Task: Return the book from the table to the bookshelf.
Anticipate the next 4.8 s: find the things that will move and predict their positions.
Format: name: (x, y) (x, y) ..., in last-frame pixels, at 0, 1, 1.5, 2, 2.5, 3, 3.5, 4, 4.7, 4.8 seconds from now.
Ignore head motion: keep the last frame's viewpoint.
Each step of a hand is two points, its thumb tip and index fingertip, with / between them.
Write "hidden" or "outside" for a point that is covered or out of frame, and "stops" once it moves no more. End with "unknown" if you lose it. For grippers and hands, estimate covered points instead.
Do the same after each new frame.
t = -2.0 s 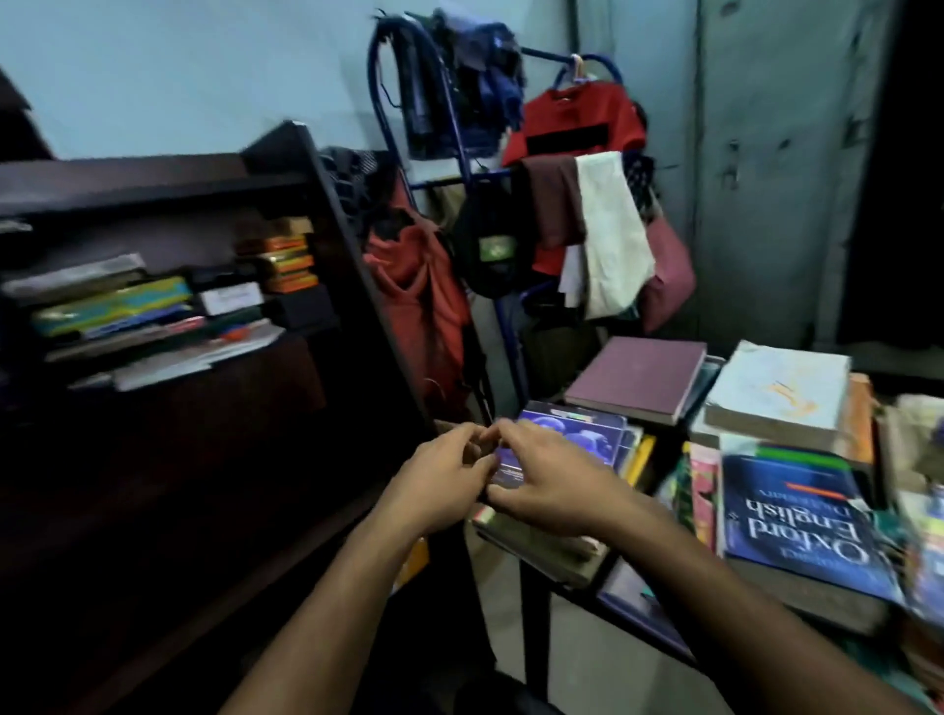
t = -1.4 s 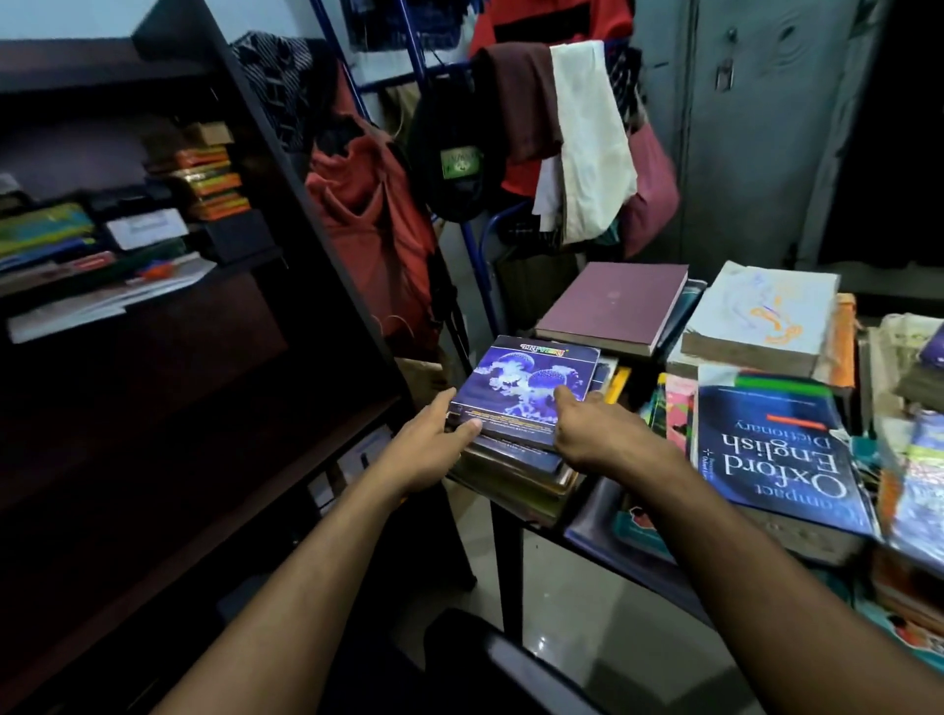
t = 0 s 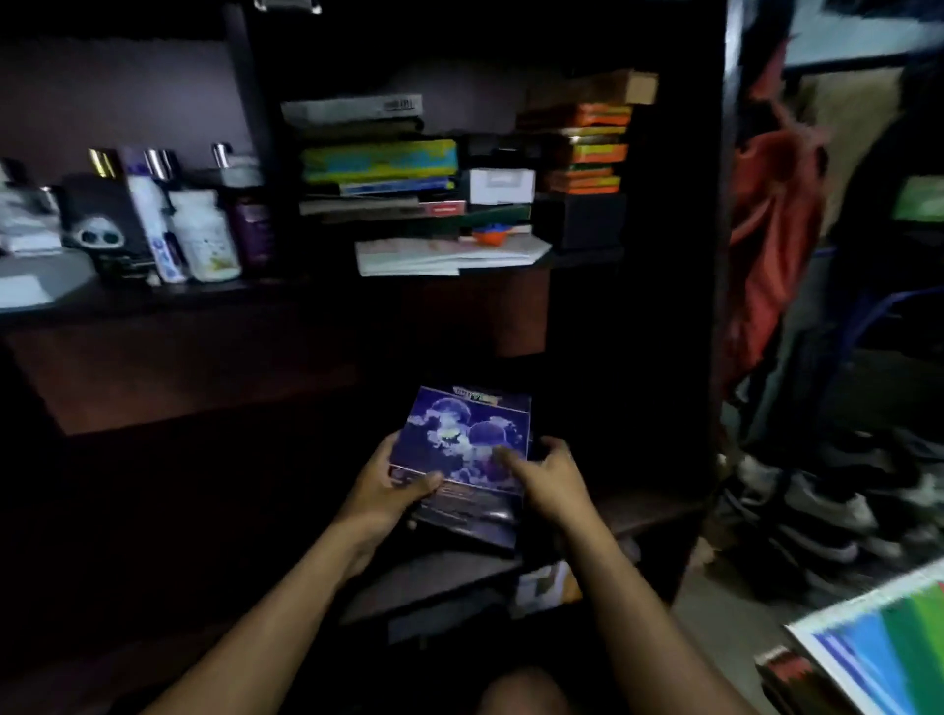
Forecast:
purple and yellow notebook: (465, 439) (450, 440) (444, 391) (528, 332) (514, 332) (450, 358) stops
purple and yellow notebook: (465, 503) (471, 417) (412, 400) (425, 392) (428, 392) (459, 396) (530, 336) (529, 333) (572, 307) (572, 307)
purple and yellow notebook: (466, 525) (463, 415) (383, 402) (388, 389) (394, 389) (441, 411) (465, 403) (438, 395) (521, 340) (529, 338)
left hand: (451, 475)/(425, 428) (452, 510)/(416, 418) (444, 478)/(439, 467) (437, 454)/(421, 441) (440, 455)/(427, 448) (456, 486)/(442, 430) (444, 475)/(427, 416) (443, 471)/(429, 461) (464, 473)/(457, 428) (463, 472)/(457, 429)
right hand: (491, 453)/(530, 438) (445, 473)/(494, 392) (500, 440)/(491, 422) (566, 358)/(569, 356) (531, 380)/(551, 361) (467, 444)/(464, 414) (538, 357)/(545, 364) (502, 374)/(518, 366) (535, 363)/(537, 354) (543, 353)/(549, 347)

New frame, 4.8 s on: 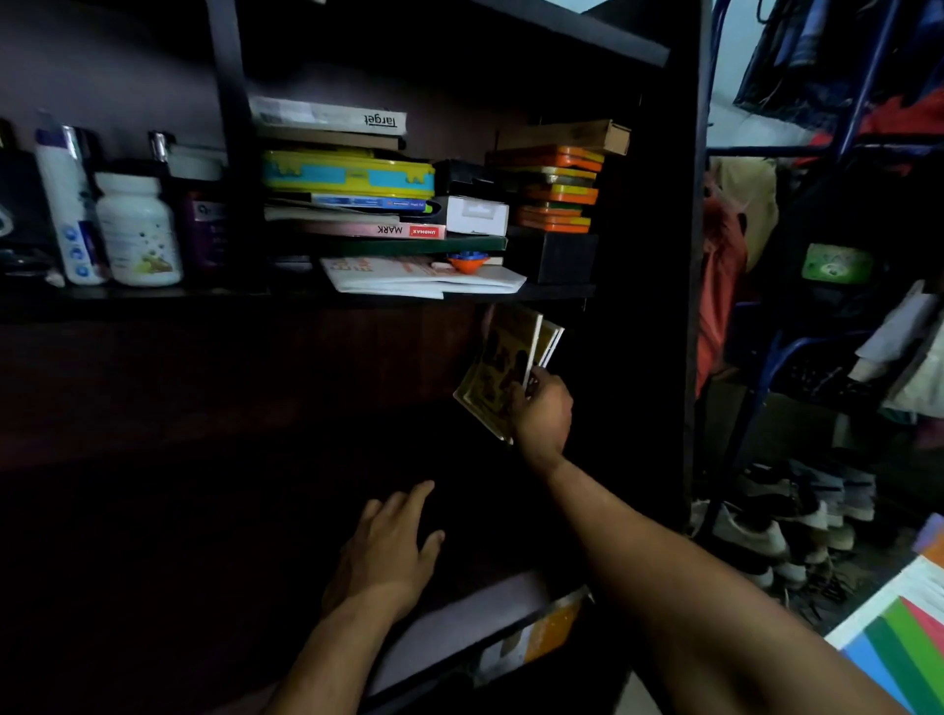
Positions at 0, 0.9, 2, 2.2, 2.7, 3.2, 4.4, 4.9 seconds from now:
rainbow-striped notebook with yellow back: (900, 644) (900, 644) outside (699, 645) (73, 643) (134, 600) outside outside
yellow notebook: hidden outside outside outside (116, 593) outside (42, 687) (30, 696)
left hand: (436, 518)/(427, 469) (495, 581)/(497, 531) outside/(775, 638) (582, 688)/(549, 590) outside outside outside outside
right hand: (514, 387)/(518, 380) (591, 620)/(599, 593) outside outside/(640, 653) (219, 640)/(241, 565) (256, 559)/(279, 497) (235, 597)/(242, 539) (235, 599)/(241, 540)

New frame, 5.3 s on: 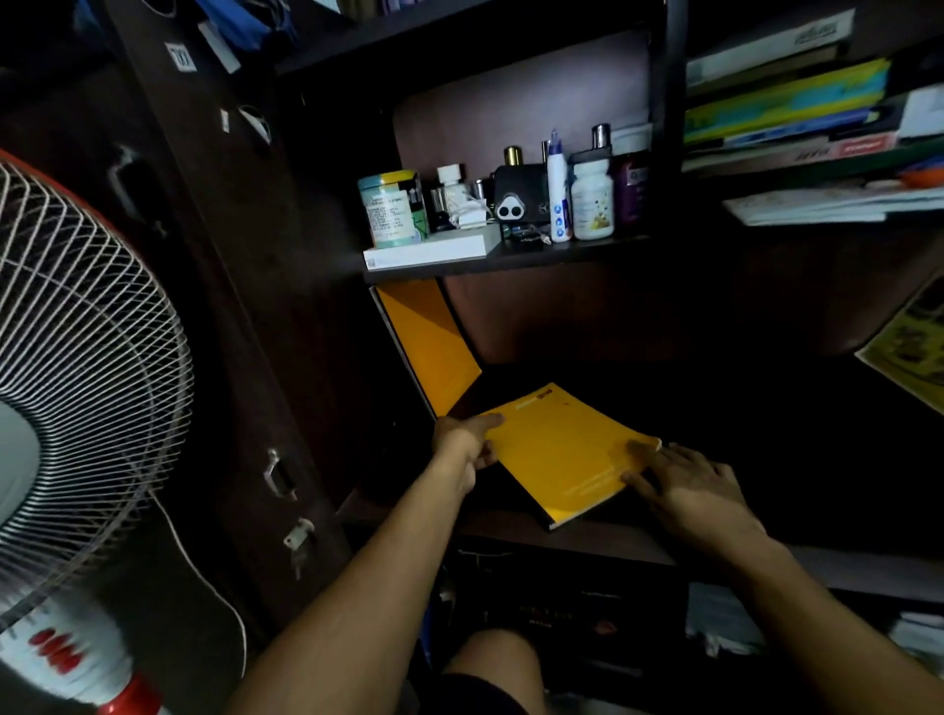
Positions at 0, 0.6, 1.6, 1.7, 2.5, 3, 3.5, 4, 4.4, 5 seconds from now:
yellow notebook: (566, 451) (542, 409) (437, 343) (437, 342) (440, 333) (434, 340) stops
left hand: (502, 418)/(468, 424) (513, 396)/(484, 379) (414, 361)/(399, 359) (415, 359)/(400, 359) (458, 397)/(438, 389) outside outside outside outside outside
right hand: (626, 469)/(633, 436) (621, 474)/(638, 422) (620, 477)/(611, 471) (620, 477)/(610, 470) (623, 482)/(618, 476) outside unknown

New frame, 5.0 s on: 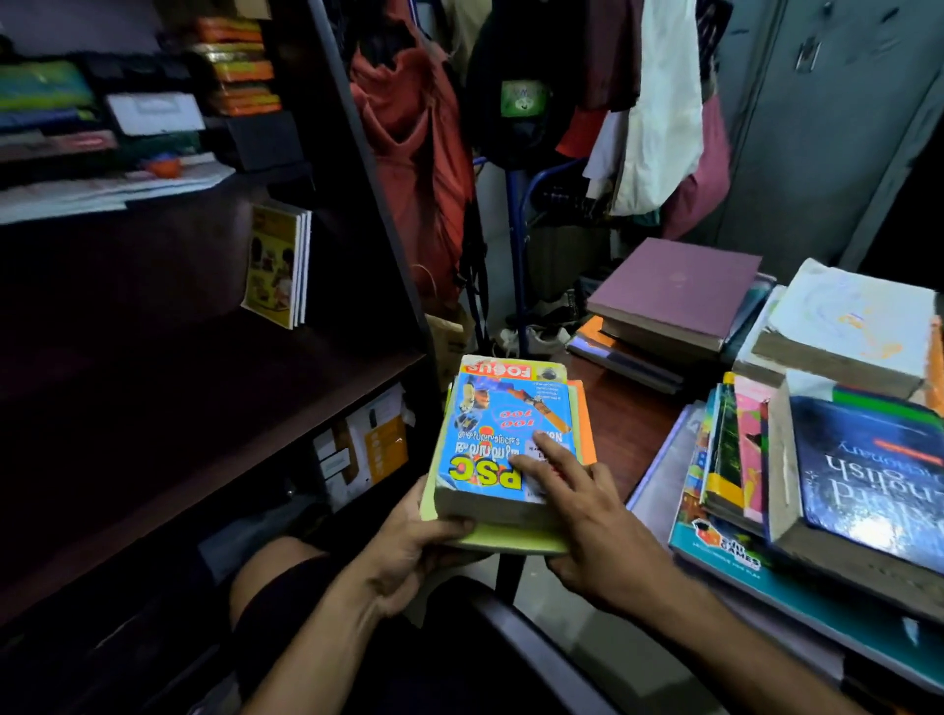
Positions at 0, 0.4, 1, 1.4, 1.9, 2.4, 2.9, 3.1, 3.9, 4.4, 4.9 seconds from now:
thick blue PSC book: (506, 435) (310, 403) (60, 420) (121, 423) (157, 343) (196, 328) (200, 324) (178, 325) (117, 304) (125, 316) (125, 316)
plain lime-green book: (499, 537) (292, 529) (61, 505) (26, 466) (73, 446) (55, 449) (57, 448) (53, 449) (50, 445) (77, 446) (33, 487)
orange notebook: (586, 423) (399, 431) (104, 444) outside outside outside outside outside outside outside outside
left hand: (479, 538)/(474, 478) (269, 538)/(268, 454) (71, 496)/(25, 455) (74, 495)/(35, 455) (57, 487)/(7, 450) (49, 487)/(1, 456) (46, 485)/outside (46, 483)/outside (43, 481)/outside (54, 475)/outside outside
right hand: (553, 548)/(517, 451) (378, 521)/(330, 429) (104, 496)/(111, 428) (173, 499)/(154, 440) (189, 340)/(207, 299) (168, 296)/(227, 271) (231, 387)/(265, 368) (206, 387)/(241, 371) (140, 364)/(182, 354) (159, 414)/(168, 403) (114, 471)/(134, 432)

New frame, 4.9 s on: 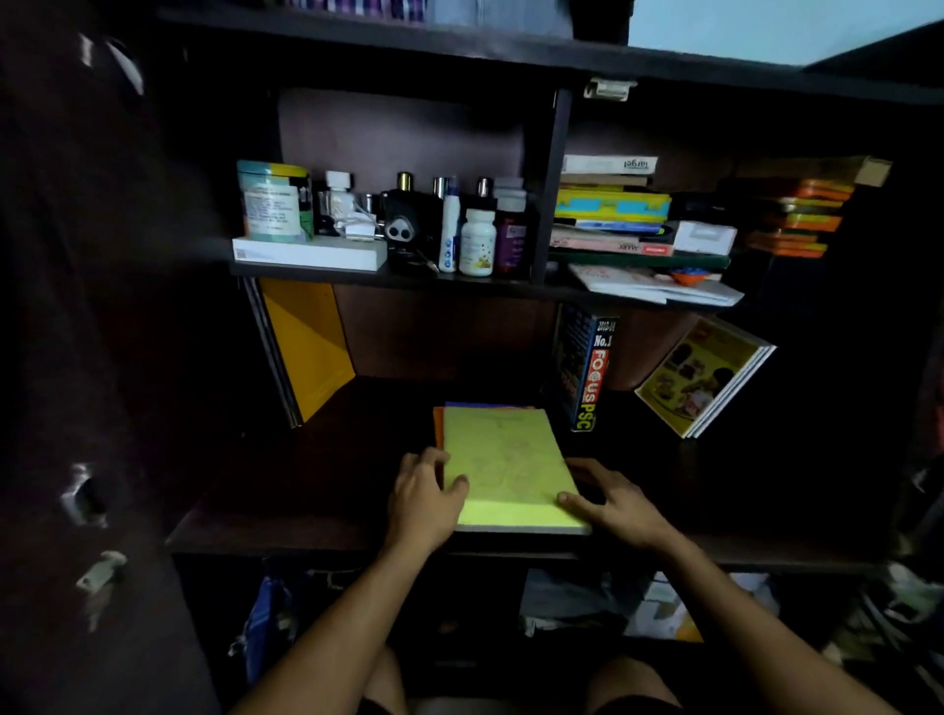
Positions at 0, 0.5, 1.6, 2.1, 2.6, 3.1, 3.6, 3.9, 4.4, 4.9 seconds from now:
plain lime-green book: (507, 467) (530, 474) (515, 483) (494, 459) (478, 448) stops
blue notebook: (475, 404) (446, 439) (449, 462) (333, 377) (323, 384) (323, 348) (341, 348) (365, 362) stops
orange notebook: (438, 427) (469, 480) (459, 503) (420, 469) (420, 469) (420, 469) (420, 469) (420, 469) (474, 506) (473, 505)
left hand: (465, 476)/(447, 459) (465, 497)/(461, 470) (415, 495)/(420, 472) (290, 445)/(279, 404) (274, 454)/(255, 436) (303, 405)/(285, 400) (355, 420)/(345, 405) (409, 454)/(406, 455) (411, 486)/(421, 470) (408, 476)/(403, 428)
right hand: (561, 492)/(562, 462) (563, 483)/(577, 457) (557, 515)/(565, 437) (514, 507)/(528, 455) (494, 494)/(510, 447) (495, 496)/(511, 448) (494, 494)/(512, 448) (494, 494)/(514, 452) (501, 491)/(528, 456) (501, 504)/(516, 464)

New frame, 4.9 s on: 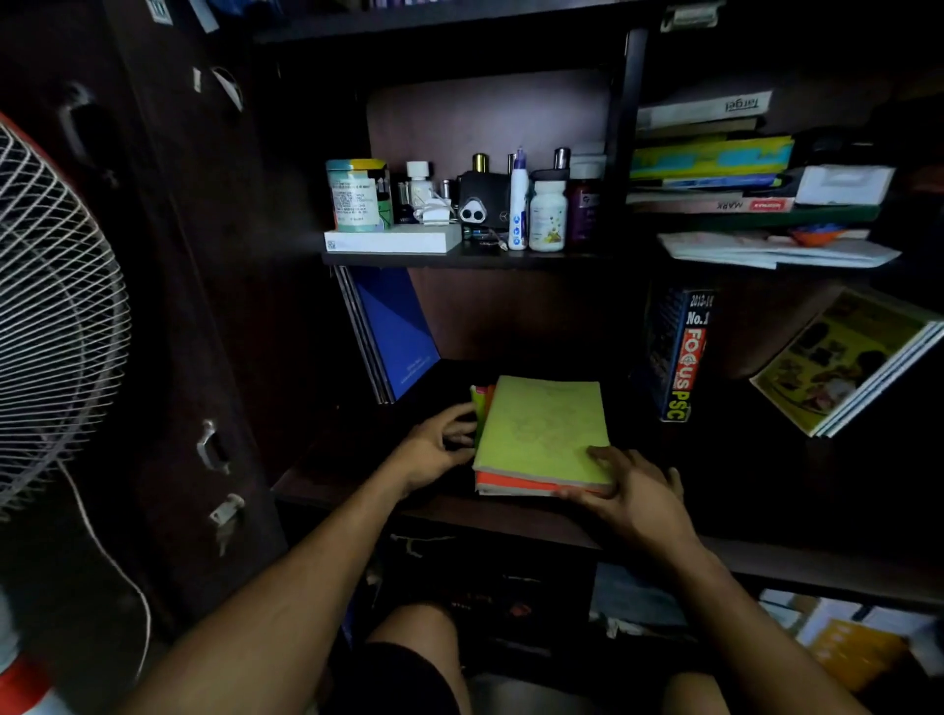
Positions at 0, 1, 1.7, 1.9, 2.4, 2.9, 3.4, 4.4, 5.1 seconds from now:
plain lime-green book: (544, 431) (582, 405) (531, 430) (530, 431) (528, 430) (530, 429) (540, 440) (568, 410) (558, 422)
green illustrated notebook: (481, 404) (526, 451) (367, 354) (375, 344) (394, 330) stops
orange notebook: (516, 482) (558, 412) (442, 419) (442, 419) (442, 419) (442, 419) (442, 419) (490, 430) (385, 325)
left hand: (476, 454)/(474, 408) (482, 429)/(475, 434) (354, 380)/(342, 360) (362, 366)/(350, 354) (404, 402)/(388, 385) (448, 456)/(489, 430) (489, 504)/(497, 453) (462, 423)/(453, 414) (400, 390)/(369, 376)
right hand: (562, 488)/(588, 451) (607, 447)/(601, 446) (569, 475)/(576, 454) (569, 476)/(577, 447) (568, 476)/(576, 444) (568, 474)/(584, 442) (579, 487)/(597, 456) (611, 458)/(608, 448) (603, 465)/(601, 451)

